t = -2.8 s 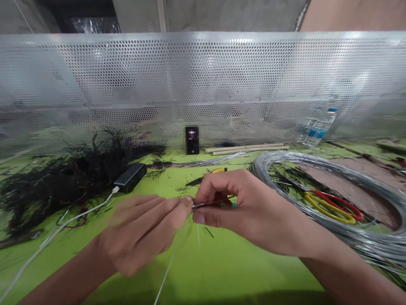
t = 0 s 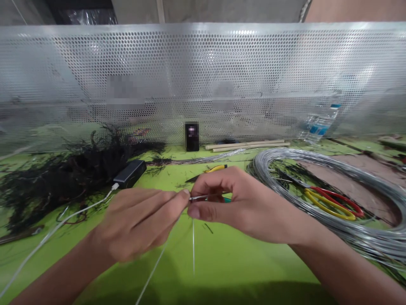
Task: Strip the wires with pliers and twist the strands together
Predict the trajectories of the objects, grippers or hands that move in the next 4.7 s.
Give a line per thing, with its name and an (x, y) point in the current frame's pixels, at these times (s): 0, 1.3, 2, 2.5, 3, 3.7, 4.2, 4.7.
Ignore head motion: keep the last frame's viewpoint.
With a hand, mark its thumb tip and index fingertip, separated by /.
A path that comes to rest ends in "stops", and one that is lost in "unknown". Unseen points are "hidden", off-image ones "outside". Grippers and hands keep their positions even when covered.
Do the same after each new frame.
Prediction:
bent silver wire: (191, 199) (191, 204) (187, 208) (184, 197) (188, 206) (191, 203) (191, 199) (185, 185)
left hand: (174, 203)/(181, 203) (188, 206)/(186, 209) unknown
right hand: (180, 219)/(193, 217) (198, 200)/(204, 216) (188, 213)/(174, 209) (197, 195)/(175, 198) (182, 211)/(192, 215) (196, 201)/(201, 215) (199, 193)/(207, 212) (198, 189)/(200, 193)

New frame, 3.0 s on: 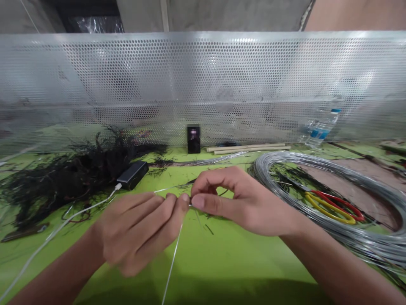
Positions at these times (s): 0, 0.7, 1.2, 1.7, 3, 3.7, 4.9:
bent silver wire: (190, 204) (193, 202) (193, 197) (187, 185) (191, 205) (187, 199) (195, 209)
left hand: (170, 215)/(181, 207) (180, 203)/(187, 202) (184, 195)/(189, 198) (173, 184)/(180, 180) unknown
right hand: (184, 208)/(194, 213) (197, 200)/(202, 213) (201, 192)/(208, 211) (200, 189)/(202, 192) (189, 212)/(190, 215) (199, 202)/(183, 205) (193, 217)/(201, 222)

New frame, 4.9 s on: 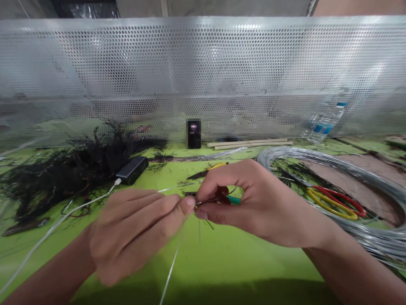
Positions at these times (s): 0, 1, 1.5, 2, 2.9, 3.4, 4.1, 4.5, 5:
bent silver wire: (196, 204) (192, 203) (190, 197) (188, 192) (195, 204) (194, 198) (194, 208) (188, 187) (192, 196)
right hand: (194, 213)/(202, 218) (191, 206)/(186, 203) (190, 207)/(184, 192) (199, 189)/(181, 199) (194, 210)/(201, 219) (203, 199)/(211, 218) (196, 206)/(191, 208) (204, 193)/(184, 206) (192, 204)/(196, 205)

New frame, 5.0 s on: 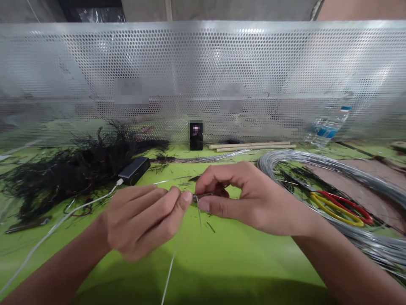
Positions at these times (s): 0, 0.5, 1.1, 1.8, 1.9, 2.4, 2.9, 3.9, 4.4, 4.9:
bent silver wire: (195, 198) (198, 200) (197, 204) (189, 185) (190, 186) (195, 204) (196, 193) (194, 195) (195, 190) (198, 200)
left hand: (181, 208)/(175, 213) (185, 201)/(188, 203) (179, 233)/(184, 218) (186, 183)/(183, 193) (183, 189)/(181, 195) (177, 213)/(177, 220) (206, 199)/(198, 194) (182, 200)/(183, 208) (180, 194)/(183, 198) (183, 210)/(184, 207)
right hand: (195, 207)/(199, 208) (205, 203)/(212, 213) (200, 204)/(199, 206) (199, 191)/(192, 199) (201, 186)/(193, 193) (201, 215)/(194, 217) (205, 194)/(210, 212) (198, 196)/(186, 199) (205, 181)/(195, 185) (197, 210)/(205, 215)

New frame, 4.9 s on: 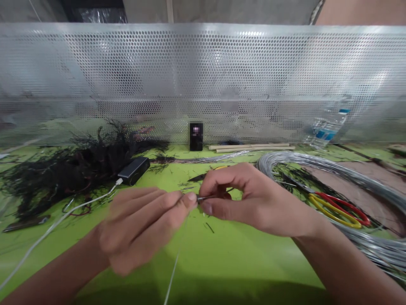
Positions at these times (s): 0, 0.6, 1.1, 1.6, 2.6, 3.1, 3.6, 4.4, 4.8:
bent silver wire: (199, 199) (198, 191) (196, 194) (198, 199) (198, 192) (196, 203) (197, 209) (196, 195) (201, 216)
left hand: (183, 209)/(184, 206) (186, 189)/(187, 198) (185, 198)/(185, 198) (183, 207)/(183, 211) (190, 190)/(191, 198) (184, 213)/(176, 220) (178, 218)/(176, 224) (181, 199)/(184, 203) (179, 216)/(183, 226)
right hand: (198, 209)/(205, 214) (206, 186)/(210, 202) (198, 197)/(192, 191) (196, 199)/(198, 205) (208, 195)/(213, 216) (196, 204)/(199, 200) (196, 210)/(200, 215) (202, 192)/(201, 202) (199, 222)/(211, 235)

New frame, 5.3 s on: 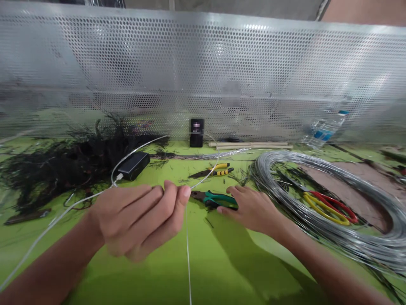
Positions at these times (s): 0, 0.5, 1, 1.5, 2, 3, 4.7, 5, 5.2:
bent silver wire: (190, 190) (191, 193) (190, 189) (201, 200) (203, 201) (205, 203) (201, 199) (199, 197) (201, 200)
green-handled pliers: (218, 199) (220, 208) (219, 219) (223, 231) (222, 235) (224, 239) (217, 237) (222, 230) (219, 236)
left hand: (180, 187)/(177, 206) (179, 195)/(177, 210) (181, 196)/(188, 196) (182, 222)/(189, 222) (179, 217)/(186, 214) (184, 222)/(193, 218) (181, 203)/(190, 205) (178, 208)/(189, 203) (183, 216)/(191, 212)
right hand: (221, 205)/(230, 201) (223, 228)/(225, 226) (223, 265)/(204, 228) (227, 275)/(206, 242) (229, 271)/(208, 241) (224, 277)/(206, 246) (219, 267)/(202, 224) (221, 259)/(207, 216) (224, 266)/(205, 224)

